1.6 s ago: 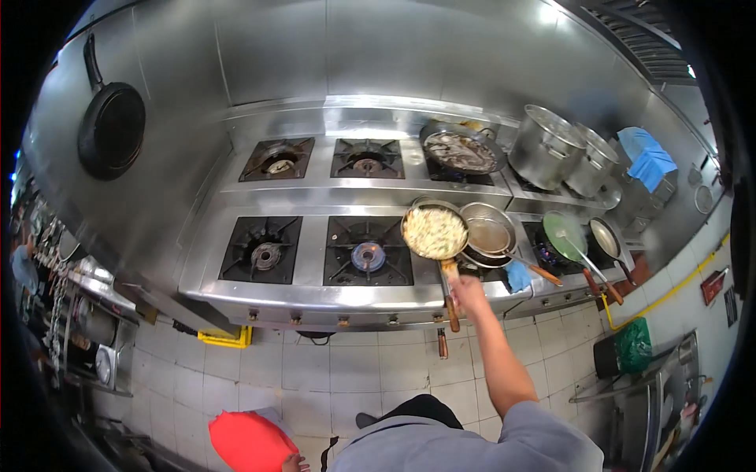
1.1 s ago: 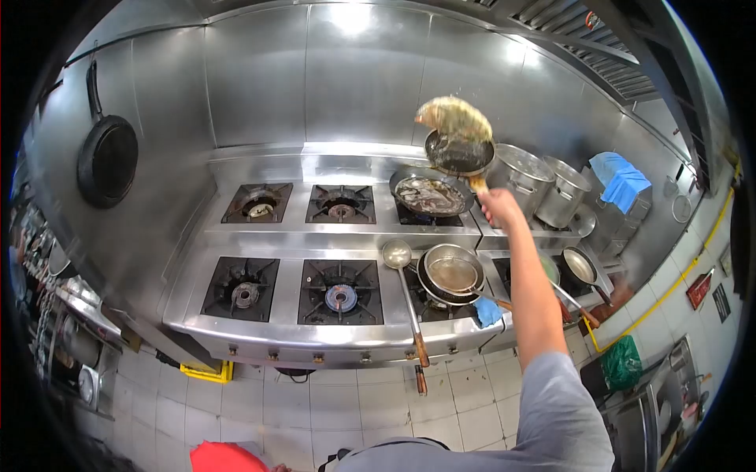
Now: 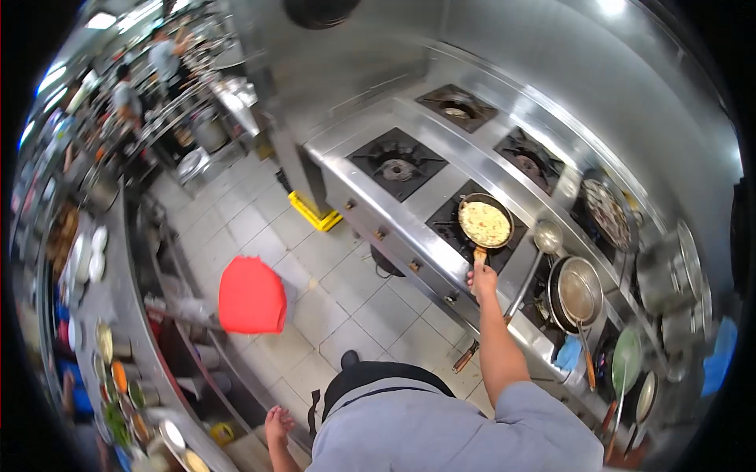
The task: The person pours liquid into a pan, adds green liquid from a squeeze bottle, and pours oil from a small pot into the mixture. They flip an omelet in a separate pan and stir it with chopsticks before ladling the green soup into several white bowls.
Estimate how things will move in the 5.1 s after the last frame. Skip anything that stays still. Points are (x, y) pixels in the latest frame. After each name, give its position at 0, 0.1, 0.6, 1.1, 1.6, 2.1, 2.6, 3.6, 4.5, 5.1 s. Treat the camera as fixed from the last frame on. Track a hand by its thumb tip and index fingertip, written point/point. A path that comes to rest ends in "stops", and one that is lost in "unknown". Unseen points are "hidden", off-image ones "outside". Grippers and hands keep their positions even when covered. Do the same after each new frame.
long wooden chopstick: hidden hidden hidden hidden hidden hidden hidden (285, 423) (430, 216) (474, 207)
long wooden chopstick: hidden hidden hidden hidden hidden hidden hidden (302, 457) (469, 276) (505, 235)
left hand: (279, 406)/(279, 403) (294, 432)/(294, 428) outside unknown
right hand: (475, 258)/(471, 264) (474, 257)/(470, 265) (382, 358)/(381, 355) (325, 428)/(324, 424) (350, 413)/(354, 412) (346, 417)/(352, 415) (364, 417)/(366, 416) (284, 456)/(249, 441) (458, 268)/(445, 272) (507, 255)/(507, 249)

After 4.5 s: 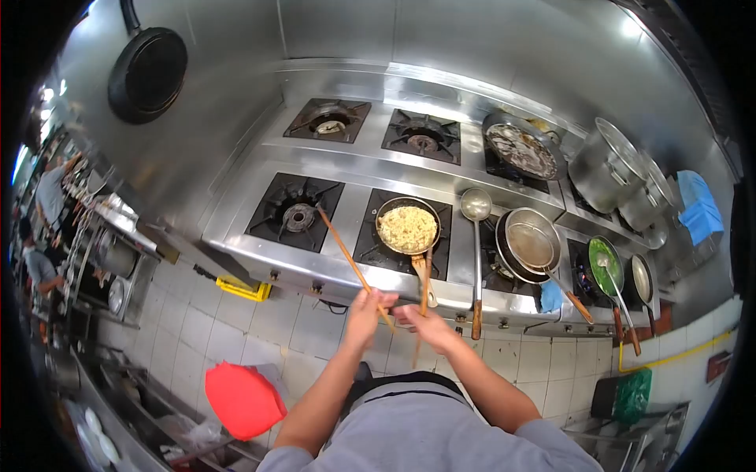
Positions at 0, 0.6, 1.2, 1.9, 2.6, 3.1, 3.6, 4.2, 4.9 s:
long wooden chopstick: (354, 267) (391, 227) (383, 227) (400, 251) (371, 238) (370, 233) (371, 237) (383, 228) (403, 225)
long wooden chopstick: (423, 301) (435, 235) (442, 229) (447, 243) (427, 239) (418, 232) (425, 229) (443, 219) (446, 227)
left hand: (373, 285)/(383, 290) (370, 243)/(380, 235) (361, 243)/(371, 235) (375, 263)/(385, 254) (349, 254)/(355, 248) (360, 249)/(358, 251) (364, 256)/(362, 257) (366, 244)/(372, 236) (386, 243)/(392, 234)
right hand: (408, 301)/(397, 308) (448, 254)/(444, 246) (460, 241)/(457, 241) (469, 249)/(465, 251) (449, 247)/(441, 244) (436, 238)/(426, 232) (437, 228)/(431, 227) (462, 223)/(451, 221) (466, 236)/(456, 232)

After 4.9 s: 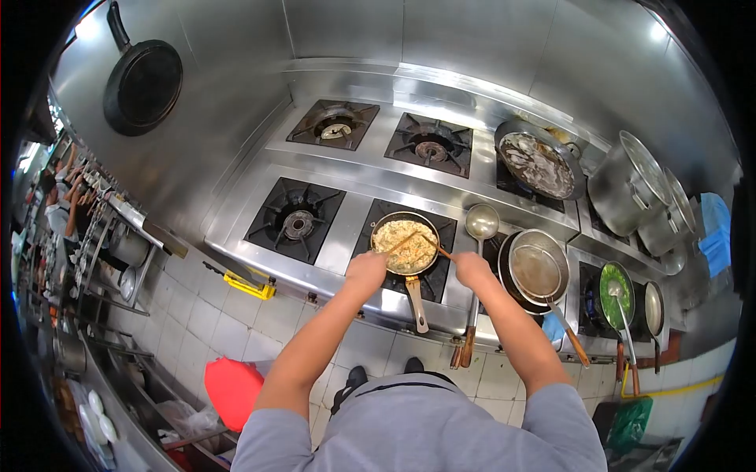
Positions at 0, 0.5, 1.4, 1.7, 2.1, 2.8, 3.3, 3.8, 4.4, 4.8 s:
long wooden chopstick: (396, 245) (402, 245) (390, 276) (395, 279) (401, 281) (361, 263) (362, 259) (381, 250) (372, 253) (376, 245)
long wooden chopstick: (442, 250) (443, 249) (448, 245) (441, 259) (455, 254) (431, 265) (425, 247) (422, 248) (435, 244) (435, 244)
left hand: (375, 264)/(384, 254) (383, 260)/(388, 255) (373, 287)/(385, 277) (371, 300)/(380, 288) (376, 301)/(388, 291) (337, 281)/(346, 272) (339, 275)/(349, 270) (358, 264)/(364, 259) (351, 264)/(359, 258) (359, 260)/(362, 255)
right hand: (462, 262)/(453, 256) (461, 261)/(458, 259) (473, 253)/(460, 247) (470, 258)/(458, 256) (480, 254)/(471, 255) (458, 265)/(447, 262) (449, 250)/(443, 250) (442, 255)/(439, 254) (456, 251)/(445, 247) (455, 251)/(450, 250)

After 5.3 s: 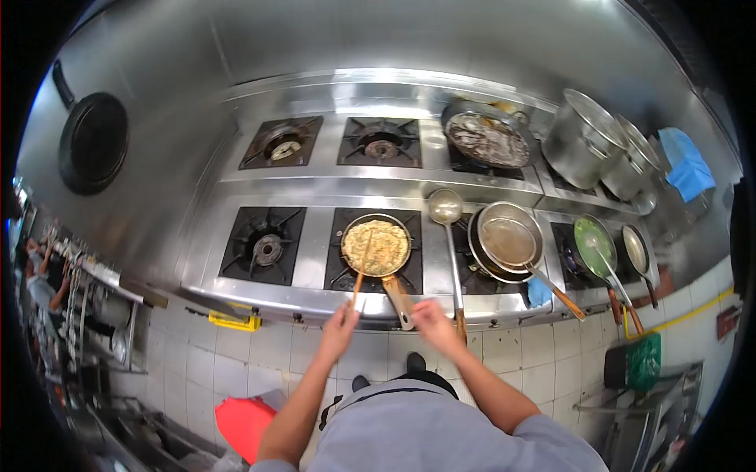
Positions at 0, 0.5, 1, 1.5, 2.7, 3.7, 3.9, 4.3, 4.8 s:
long wooden chopstick: (359, 278) (315, 327) (312, 311) (387, 275) (334, 366) (324, 374) (326, 380) (352, 380) (462, 284)
long wooden chopstick: (361, 278) (320, 323) (321, 309) (392, 274) (337, 366) (328, 374) (329, 380) (354, 380) (463, 285)
steel ladle with wooden handle: (454, 260) (452, 270) (466, 228) (508, 177) (414, 303) (420, 293) (425, 281) (441, 270) (443, 279)
left hand: (355, 312)/(350, 297) (318, 331)/(332, 334) (338, 352)/(334, 359) (412, 316)/(400, 313) (329, 387)/(328, 395) (322, 392)/(321, 402) (322, 398)/(322, 405) (338, 392)/(339, 393) (456, 326)/(454, 309)
right hand: (413, 314)/(417, 307) (458, 323)/(468, 314) (481, 290)/(480, 272) (511, 206)/(511, 206) (470, 351)/(462, 330) (457, 360)/(464, 325) (454, 367)/(462, 335) (434, 332)/(443, 315) (485, 373)/(493, 364)

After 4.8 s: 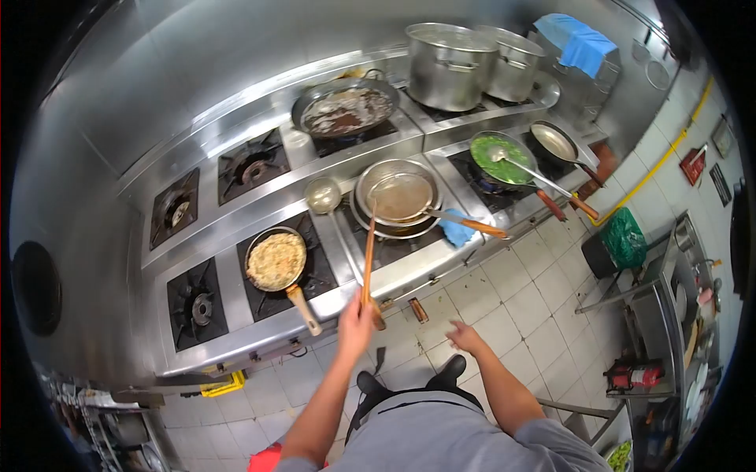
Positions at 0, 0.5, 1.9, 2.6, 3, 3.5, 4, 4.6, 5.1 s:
long wooden chopstick: (369, 260) (389, 205) (387, 211) (387, 211) (387, 211) (387, 211) hidden hidden hidden
long wooden chopstick: (371, 260) (392, 207) (389, 213) (389, 213) (389, 213) (389, 213) hidden hidden hidden
deep pan with red-brown handle: (503, 159) (503, 159) (505, 156) (541, 167) (595, 211) (643, 257) (649, 253) (655, 249) (649, 239)
long steel soup ladle with wooden handle: (542, 179) (542, 179) (566, 182) (590, 204) (636, 241) (665, 298) (681, 309) (671, 298) (662, 270)
left hand: (370, 305)/(362, 289) (402, 219)/(387, 202) (547, 195)/(542, 197) (572, 222)/(566, 221) (607, 266)/(602, 265) (638, 294)/(635, 292) unknown
right hand: (444, 332)/(450, 318) (579, 342)/(582, 334) (590, 193)/(582, 188) (616, 217)/(602, 215) (650, 284)/(650, 262) (666, 330)/(670, 316) (682, 337)/(684, 330) (684, 321)/(680, 316) (678, 288)/(671, 285)

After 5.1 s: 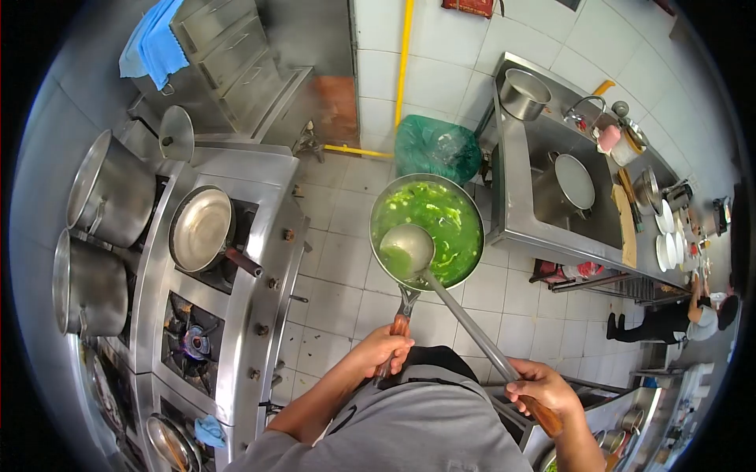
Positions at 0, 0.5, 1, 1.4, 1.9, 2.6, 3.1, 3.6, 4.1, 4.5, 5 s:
deep pan with red-brown handle: (426, 232) (432, 221) (451, 187) (474, 165) (549, 180) (651, 273) (664, 266) (667, 259) stops
long steel soup ladle with wooden handle: (470, 327) (479, 264) (508, 129) (553, 155) (574, 221) (658, 329) (678, 308) (679, 305) (681, 309) (677, 298) (672, 292)
left hand: (413, 339)/(408, 334) (426, 325)/(417, 323) (467, 284)/(458, 286) (475, 263)/(466, 265) (500, 262)/(497, 257) (617, 311)/(614, 309) (641, 299)/(638, 296) (652, 298)/(649, 296) (660, 307)/(656, 306) (659, 306)/(655, 305) (664, 309)/(661, 308)
right hand: (509, 387)/(498, 363) (515, 313)/(495, 300) (524, 166)/(524, 139) (569, 212)/(566, 189) (578, 288)/(584, 255) (661, 382)/(665, 357) (675, 345)/(681, 328) (682, 340)/(684, 327) (688, 330)/(682, 327) (685, 323)/(677, 315) (680, 305)/(673, 300)

